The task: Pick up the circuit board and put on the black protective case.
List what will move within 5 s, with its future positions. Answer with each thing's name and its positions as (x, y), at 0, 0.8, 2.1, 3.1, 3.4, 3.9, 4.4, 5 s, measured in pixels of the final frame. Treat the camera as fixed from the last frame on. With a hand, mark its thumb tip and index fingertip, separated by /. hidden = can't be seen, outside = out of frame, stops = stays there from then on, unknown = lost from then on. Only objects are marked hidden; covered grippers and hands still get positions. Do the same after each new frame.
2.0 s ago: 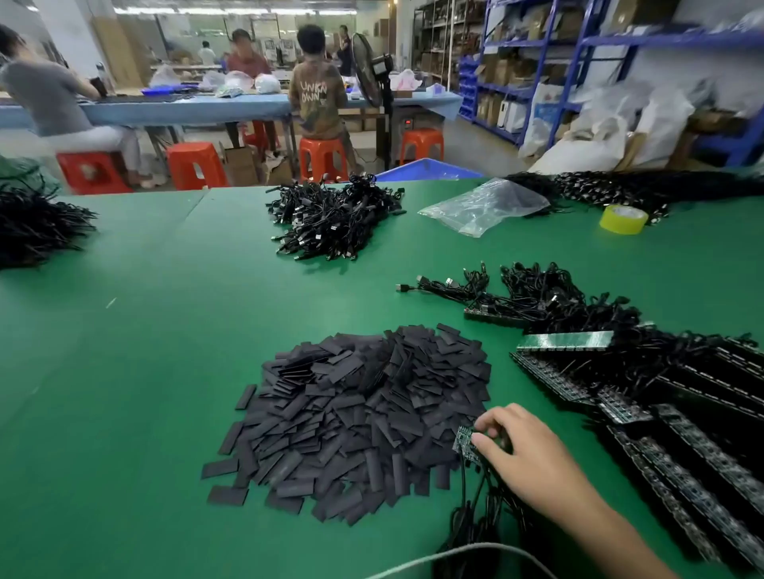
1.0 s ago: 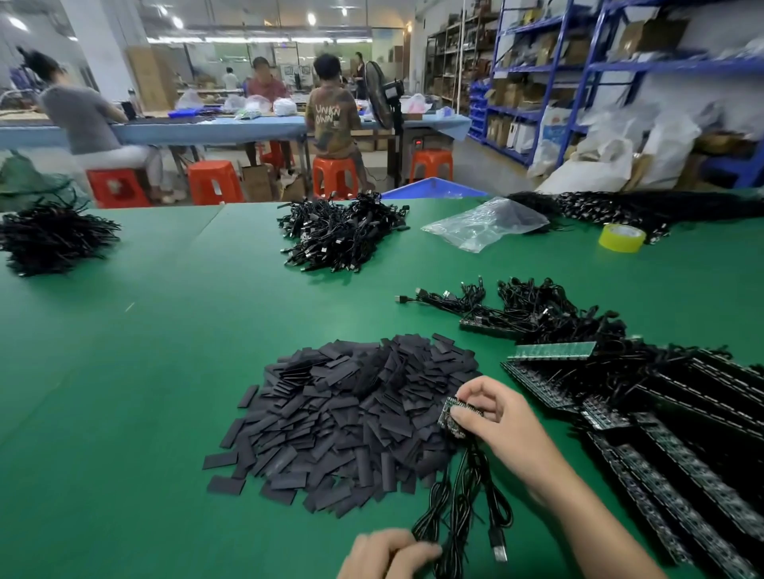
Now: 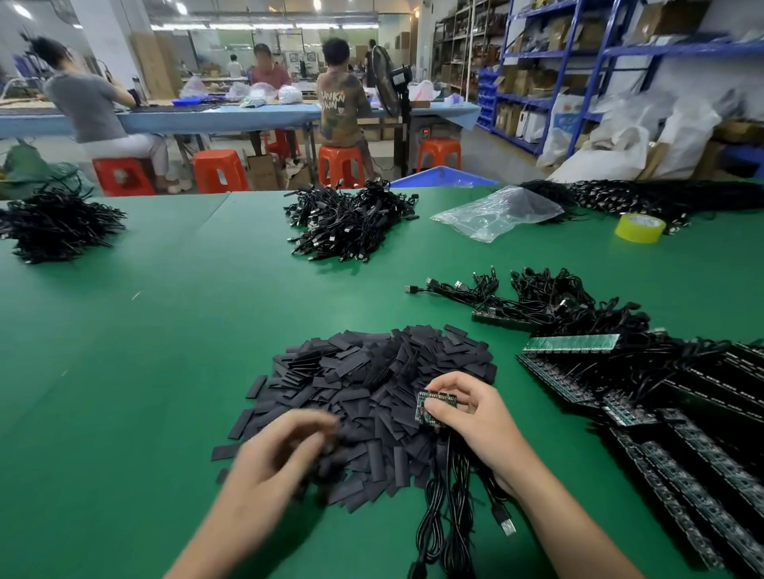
small green circuit board with black USB cable: hidden (398, 403) (380, 389) (440, 346) (412, 364) (402, 364) (395, 392) (397, 406)
black protective sleeve: hidden hidden hidden hidden (387, 388) (376, 389) (378, 394) (383, 404)

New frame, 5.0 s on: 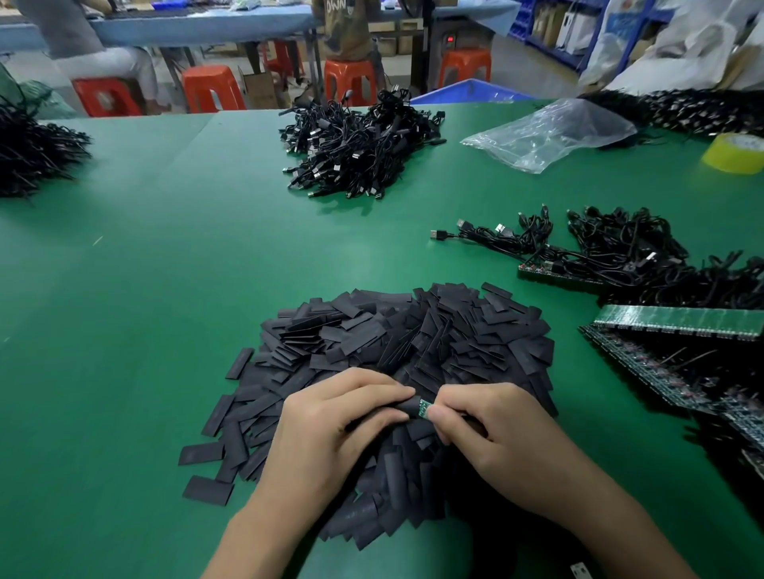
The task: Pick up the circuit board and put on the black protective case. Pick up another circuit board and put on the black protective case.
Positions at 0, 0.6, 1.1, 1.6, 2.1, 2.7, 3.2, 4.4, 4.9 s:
small green circuit board with black USB cable: (425, 409) (429, 403) (425, 396) (425, 401) (424, 392) (432, 386) (434, 387) (394, 237) (352, 254)
black protective sleeve: (406, 406) (402, 402) (399, 399) (399, 403) (396, 396) (403, 378) (409, 377) (413, 156) (400, 246)
left hand: (403, 406)/(406, 388) (405, 406)/(404, 387) (408, 402)/(406, 383) (412, 408)/(411, 385) (405, 399)/(405, 380) (399, 388)/(382, 354) (390, 383)/(385, 365) (379, 265)/(388, 273) (333, 264)/(321, 250)
right hand: (428, 406)/(462, 436) (437, 405)/(444, 404) (436, 398)/(434, 396) (435, 397)/(436, 403) (437, 387)/(437, 390) (436, 386)/(437, 386) (436, 386)/(440, 385) (484, 355)/(484, 359) (474, 371)/(479, 378)

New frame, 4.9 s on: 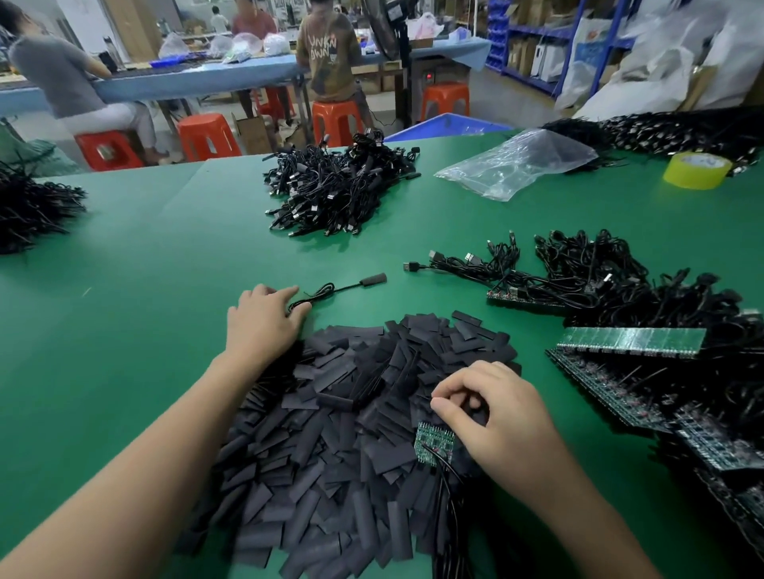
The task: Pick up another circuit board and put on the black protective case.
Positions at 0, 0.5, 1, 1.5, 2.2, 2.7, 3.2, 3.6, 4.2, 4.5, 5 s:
small green circuit board with black USB cable: (421, 442) (419, 445) (412, 433) (400, 435) (334, 472) (373, 413) (439, 368) (418, 399) (406, 397) (402, 413) (396, 430)
small green circuit board with black USB cable: (434, 445) (432, 449) (426, 432) (414, 431) (501, 393) (466, 430) hidden hidden hidden hidden hidden
small green circuit board with black USB cable: (448, 448) (444, 448) (439, 424) (427, 424) (511, 396) (477, 431) hidden hidden hidden hidden hidden
black protective sleeve: hidden hidden hidden hidden hidden hidden hidden hidden (383, 425) (364, 413) (370, 426)
left hand: (307, 302)/(296, 288) (418, 430)/(416, 420) (412, 430)/(410, 426) (401, 432)/(409, 426) (339, 450)/(355, 446) (373, 412)/(375, 404) (410, 475)/(412, 450) (409, 467)/(415, 461) (388, 432)/(384, 409) (367, 420)/(366, 404) (376, 432)/(374, 410)
right hand: (435, 402)/(438, 409) (423, 440)/(437, 430) (415, 434)/(418, 428) (408, 435)/(408, 440) (495, 395)/(504, 403) (462, 379)/(458, 382) (442, 377)/(445, 416) (418, 401)/(434, 441) (408, 418)/(410, 444) (409, 411)/(438, 450) (403, 431)/(430, 458)

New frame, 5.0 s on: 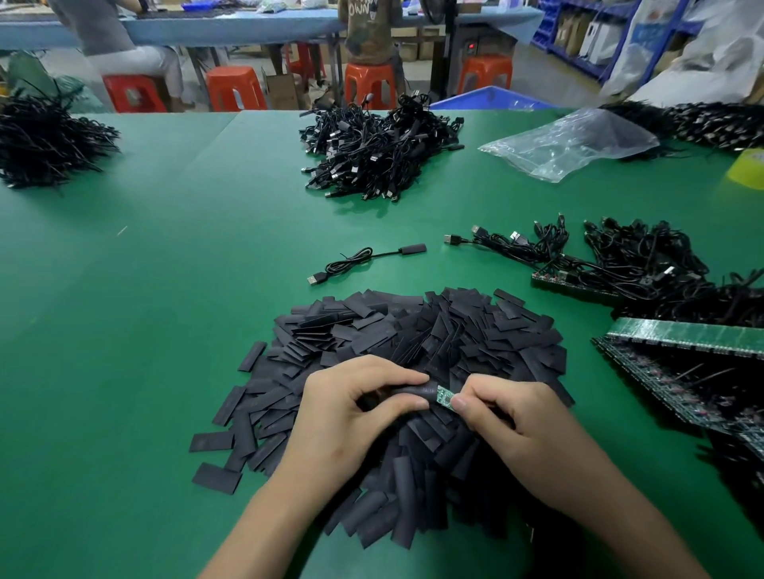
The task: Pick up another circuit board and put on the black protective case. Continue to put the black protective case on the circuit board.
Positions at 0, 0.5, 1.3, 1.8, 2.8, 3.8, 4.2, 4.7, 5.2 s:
small green circuit board with black USB cable: (445, 398) (445, 409) (451, 407) (449, 399) (449, 383) (464, 367) (467, 370) (500, 397) (404, 266)
black protective sleeve: (417, 390) (417, 400) (422, 403) (419, 399) (422, 385) (435, 364) (438, 365) (451, 296) (463, 240)
left hand: (422, 397)/(422, 376) (423, 402)/(427, 383) (433, 407)/(432, 389) (433, 404)/(430, 384) (428, 388)/(431, 372) (418, 374)/(411, 333) (422, 385)/(417, 340) (499, 420)/(485, 380) (387, 288)/(386, 293)
right hand: (453, 399)/(478, 429) (450, 413)/(482, 441) (458, 405)/(467, 404) (460, 397)/(465, 403) (455, 391)/(455, 384) (469, 375)/(467, 368) (473, 375)/(468, 369) (509, 349)/(514, 339) (579, 320)/(566, 320)

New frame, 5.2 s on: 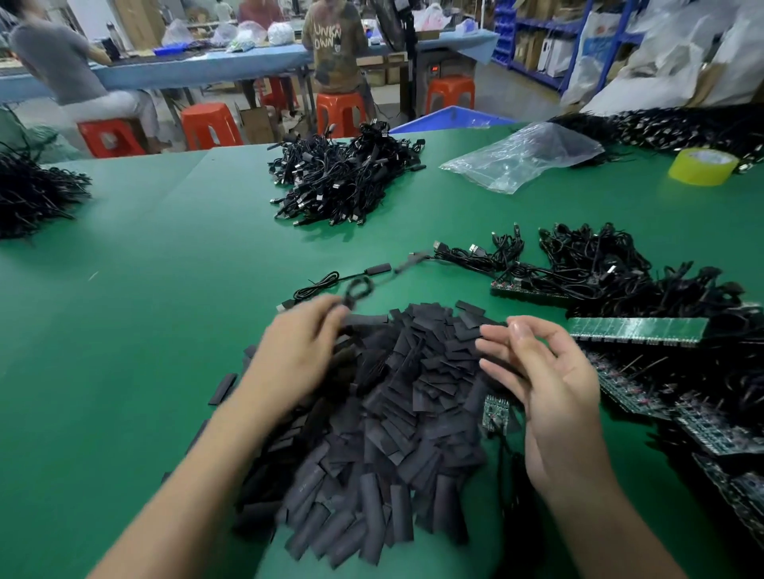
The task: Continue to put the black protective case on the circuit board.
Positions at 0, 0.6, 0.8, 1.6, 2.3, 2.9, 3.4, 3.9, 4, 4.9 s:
small green circuit board with black USB cable: (361, 288) (333, 288) stops
small green circuit board with black USB cable: (489, 413) (489, 413) (489, 413) (443, 392) (407, 414) (402, 410) (406, 395) (452, 353) (442, 359) (426, 376)
small green circuit board with black USB cable: (503, 415) (503, 415) (503, 415) (458, 393) (417, 412) (494, 391) hidden hidden hidden (501, 391)
black protective sleeve: (417, 258) (379, 281) stops
left hand: (346, 310)/(347, 316) (416, 333)/(415, 317) (518, 429)/(506, 381) (444, 400)/(442, 371) (409, 410)/(414, 401) (409, 412)/(404, 395) (408, 402)/(399, 389) (410, 449)/(419, 434) (413, 451)/(419, 439) (399, 404)/(406, 406)
right hand: (517, 326)/(508, 326) (531, 324)/(511, 327) (529, 326)/(508, 329) (457, 366)/(462, 406) (412, 399)/(427, 431) (480, 374)/(517, 396) (427, 390)/(408, 410) (448, 363)/(458, 412) (434, 375)/(448, 422) (412, 417)/(420, 416)

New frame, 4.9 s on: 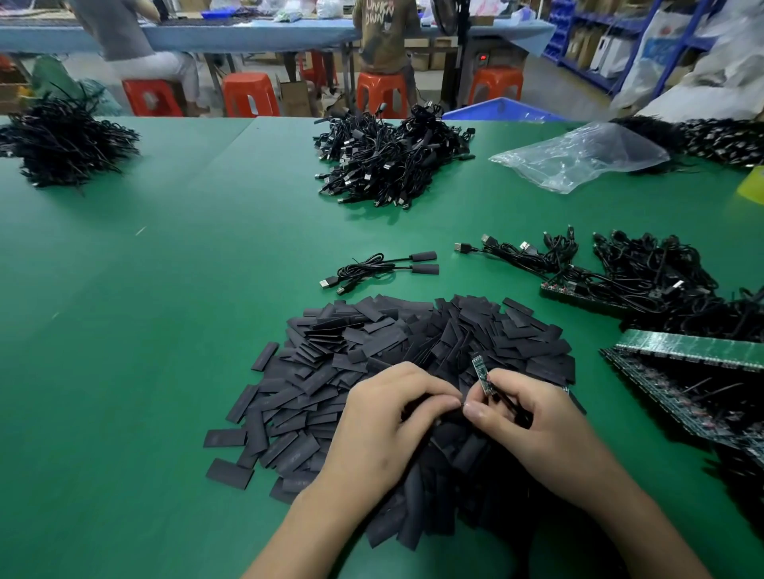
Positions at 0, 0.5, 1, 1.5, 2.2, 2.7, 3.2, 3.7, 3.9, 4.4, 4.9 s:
small green circuit board with black USB cable: (480, 369) (479, 363) (463, 392) (461, 410) (465, 414) (466, 424) (475, 424) (470, 402) (469, 392) stops
black protective sleeve: (446, 406) (445, 392) (436, 384) (436, 401) (439, 408) (440, 416) (448, 420) (438, 398) (437, 390) stops
left hand: (452, 394)/(459, 396) (447, 393)/(446, 371) (440, 390)/(442, 372) (442, 404)/(447, 386) (449, 413)/(453, 393) (450, 418)/(456, 400) (459, 424)/(465, 401) (446, 401)/(451, 381) (447, 396)/(450, 376) stops
right hand: (467, 409)/(470, 409) (482, 379)/(472, 413) (472, 401)/(504, 429) (464, 415)/(512, 440) (472, 413)/(513, 443) (472, 423)/(513, 451) (478, 418)/(513, 451) (480, 400)/(478, 397) (481, 394)/(484, 397) (476, 388)/(474, 391) (475, 391)/(472, 394)

